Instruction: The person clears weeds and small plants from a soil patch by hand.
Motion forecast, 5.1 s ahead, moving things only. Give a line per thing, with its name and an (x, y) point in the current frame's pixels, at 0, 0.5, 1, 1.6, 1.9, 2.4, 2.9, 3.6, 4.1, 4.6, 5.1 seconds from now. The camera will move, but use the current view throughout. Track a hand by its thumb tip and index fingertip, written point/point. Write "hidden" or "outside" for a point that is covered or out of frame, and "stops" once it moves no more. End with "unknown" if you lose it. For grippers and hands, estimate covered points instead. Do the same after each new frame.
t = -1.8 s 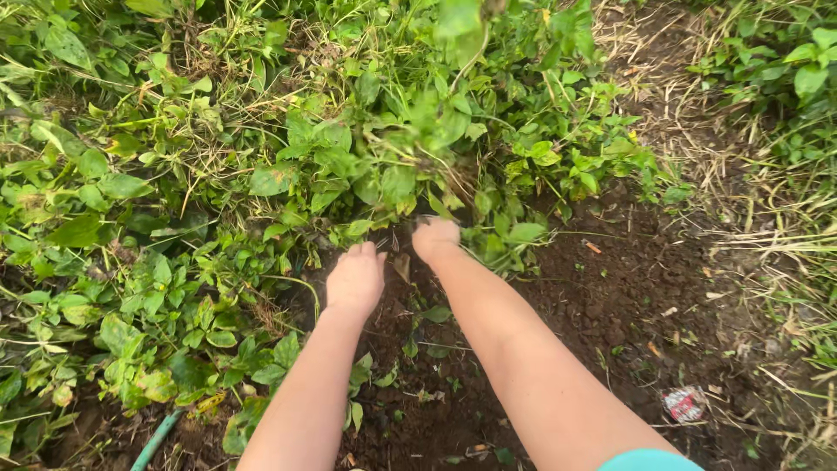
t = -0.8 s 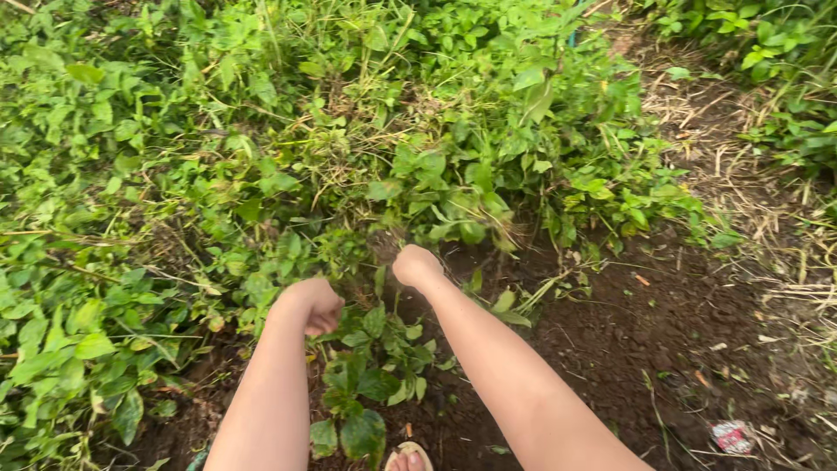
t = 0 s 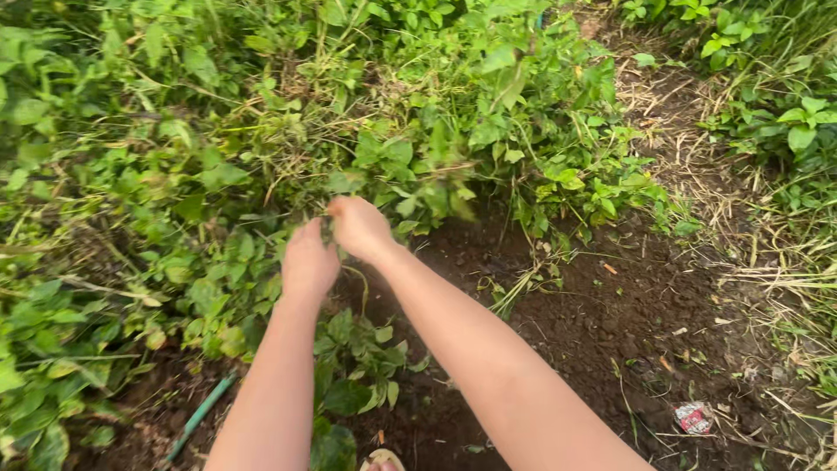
thin-stemmed leafy weed: (438, 183) (440, 194) (468, 201) (539, 255) (544, 273) (500, 262) (335, 323) hidden hidden hidden hidden
left hand: (327, 242)/(313, 216) (391, 253)/(382, 247) (418, 240)/(407, 252) (410, 247)/(398, 262) (394, 252)/(383, 265) (277, 269)/(269, 280) (186, 167)/(185, 165) (331, 248)/(313, 232) (147, 120)/(134, 98) (356, 246)/(347, 240) (351, 262)/(332, 258)
right hand: (336, 217)/(331, 211) (395, 241)/(400, 244) (426, 220)/(431, 217) (449, 253)/(447, 255) (445, 257)/(448, 263) (336, 212)/(337, 207) (269, 163)/(274, 150) (420, 287)/(417, 277) (191, 196)/(188, 181) (392, 257)/(394, 243) (407, 273)/(407, 273)

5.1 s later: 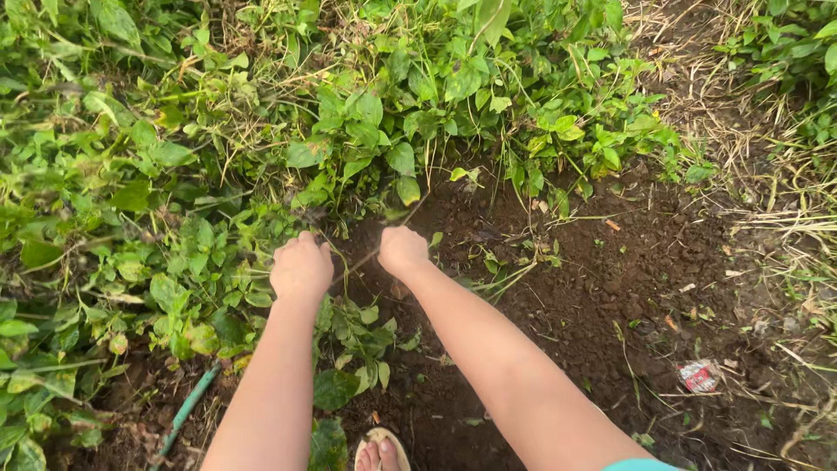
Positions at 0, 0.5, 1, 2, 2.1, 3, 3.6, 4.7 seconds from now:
broad-leaved dark green plant: (330, 412) (330, 412) (330, 412) (330, 412) (330, 412) (330, 412) (330, 412) (308, 398)
small bunch of leafy weeds: (392, 216) (167, 167) (235, 97) hidden hidden hidden hidden hidden
left hand: (326, 245)/(307, 242) (92, 173)/(83, 166) (232, 150)/(215, 117) (384, 283)/(375, 250) (390, 293)/(376, 256) (52, 196)/(26, 205) (253, 249)/(221, 243) (245, 257)/(238, 251)
right hand: (391, 250)/(392, 250) (173, 200)/(170, 150) (251, 178)/(242, 140) (439, 287)/(442, 248) (448, 297)/(446, 269) (167, 273)/(216, 276) (251, 307)/(246, 300) (327, 242)/(331, 236)

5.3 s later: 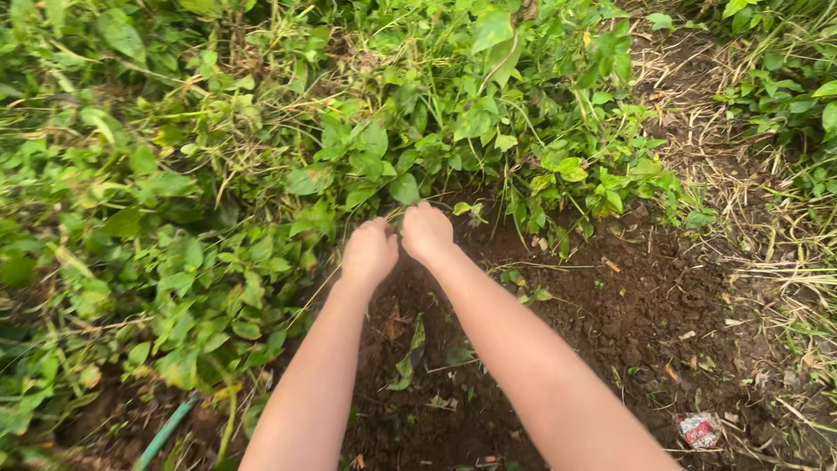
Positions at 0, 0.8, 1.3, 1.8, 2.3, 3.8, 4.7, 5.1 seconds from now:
tall leafy weed: (497, 55) (585, 136) (582, 179) (536, 299) (214, 310) hidden hidden hidden
long-stemmed weed with root clump: hidden hidden hidden hidden hidden (504, 147) (481, 115) (501, 171)
left hand: (393, 239)/(385, 234) (419, 229)/(409, 209) (417, 225)/(410, 218) (342, 200)/(325, 198) outside (445, 224)/(438, 220) (418, 217)/(408, 218) (413, 233)/(404, 236)
right hand: (410, 232)/(412, 221) (449, 201)/(449, 201) (458, 227)/(455, 223) (403, 218)/(408, 229) (59, 151)/(71, 136) (477, 221)/(482, 213) (468, 190)/(471, 188) (459, 230)/(476, 228)

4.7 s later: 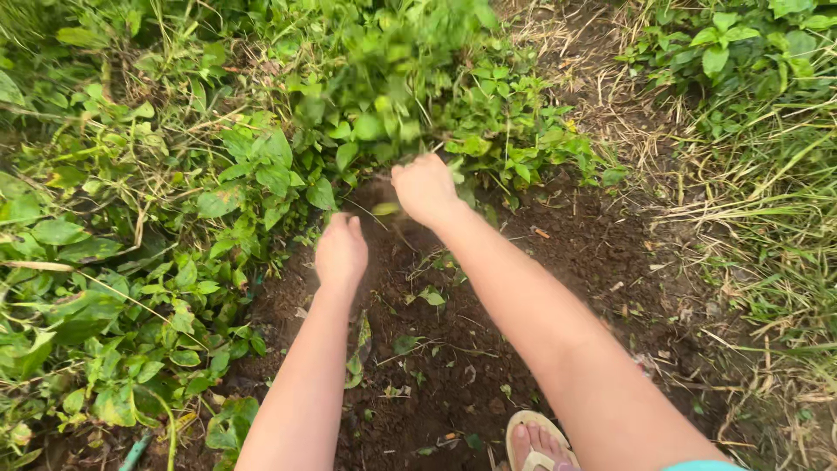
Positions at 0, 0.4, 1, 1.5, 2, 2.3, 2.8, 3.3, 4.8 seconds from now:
long-stemmed weed with root clump: (399, 105) (437, 157) (419, 214) (213, 232) (136, 284) hidden hidden hidden hidden
small light green weed clump: hidden hidden hidden hidden hidden (307, 219) (308, 217) (303, 223) (285, 233)
left hand: (354, 218)/(345, 220) (353, 234)/(346, 238) (347, 236)/(340, 243) (155, 219)/(160, 242) outside/(11, 235) (230, 249)/(232, 245) (248, 275)/(244, 271) (261, 273)/(254, 271) (250, 259)/(242, 262)
right hand: (400, 182)/(404, 180) (405, 223)/(423, 217) (390, 243)/(390, 246) (225, 244)/(252, 243) (170, 276)/(177, 273) (278, 269)/(248, 260) (285, 256)/(286, 244) (282, 244)/(296, 243) (298, 254)/(299, 248)

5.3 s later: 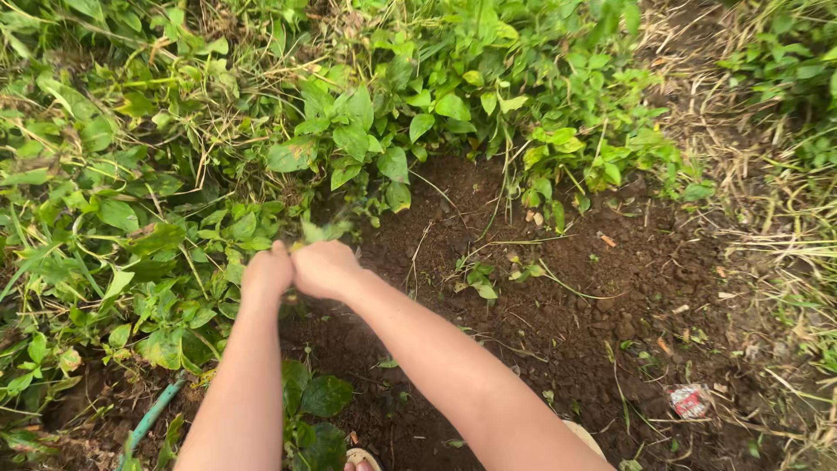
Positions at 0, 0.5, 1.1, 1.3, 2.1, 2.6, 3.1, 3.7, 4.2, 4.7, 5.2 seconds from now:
broad-leaved dark green plant: (314, 416) (314, 416) (314, 416) (314, 416) (314, 416) (314, 416) (314, 416) (314, 416) (272, 458) outside outside
small light green weed clump: (318, 235) (287, 253) (311, 274) (365, 281) hidden hidden hidden hidden hidden hidden hidden
tangled bunch of weeds and dry stems: (242, 235) hidden hidden hidden (240, 259) (236, 243) (201, 267) (212, 296) (151, 328) outside outside
left hand: (278, 238)/(281, 264) (239, 263)/(247, 277) (277, 303)/(277, 308) (306, 361)/(314, 365) (278, 258)/(278, 248) (263, 273)/(261, 271) (244, 303)/(216, 276) (221, 328)/(215, 341) (143, 331)/(128, 329) outside outside
right hand: (298, 272)/(308, 280) (271, 281)/(290, 277) (325, 265)/(339, 256) (353, 263)/(359, 254) (325, 216)/(330, 220) (299, 216)/(267, 233) (294, 251)/(294, 257) (263, 303)/(269, 310) (261, 331)/(266, 332) (83, 402)/(140, 404) outside

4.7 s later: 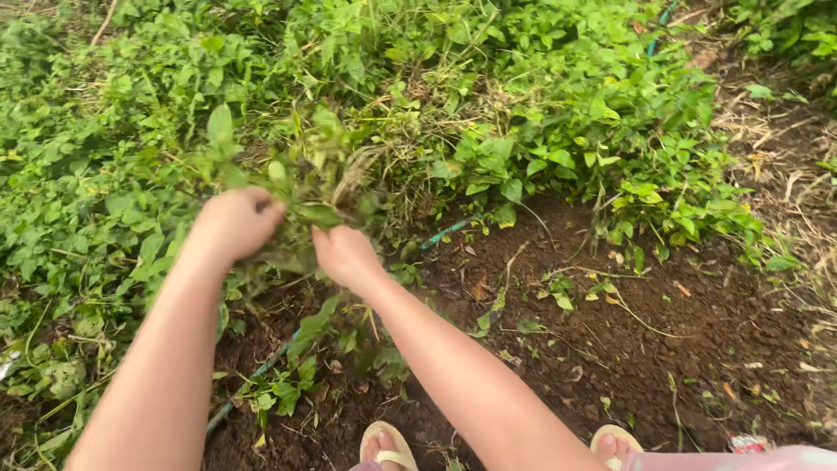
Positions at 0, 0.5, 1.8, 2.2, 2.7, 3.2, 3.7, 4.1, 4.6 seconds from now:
broad-leaved dark green plant: (353, 334) (378, 318) (378, 318) (378, 318) (354, 321) (364, 304) (379, 286) (396, 291) (429, 286)
tangled bunch of weeds and dry stems: (288, 183) (184, 86) hidden hidden hidden hidden hidden hidden hidden
left hand: (282, 206)/(269, 198) (194, 135)/(158, 99) (299, 275)/(311, 251) (328, 269)/(308, 237) (326, 258)/(322, 243) (327, 247)/(325, 246) (321, 231)/(309, 240) (309, 221)/(304, 231) (364, 244)/(354, 252)
right hand: (314, 229)/(327, 252) (252, 129)/(261, 98) (380, 285)/(379, 286) (352, 275)/(356, 269) (332, 247)/(325, 255) (349, 250)/(357, 260) (349, 243)/(355, 253) (379, 243)/(386, 259) (399, 262)/(404, 254)

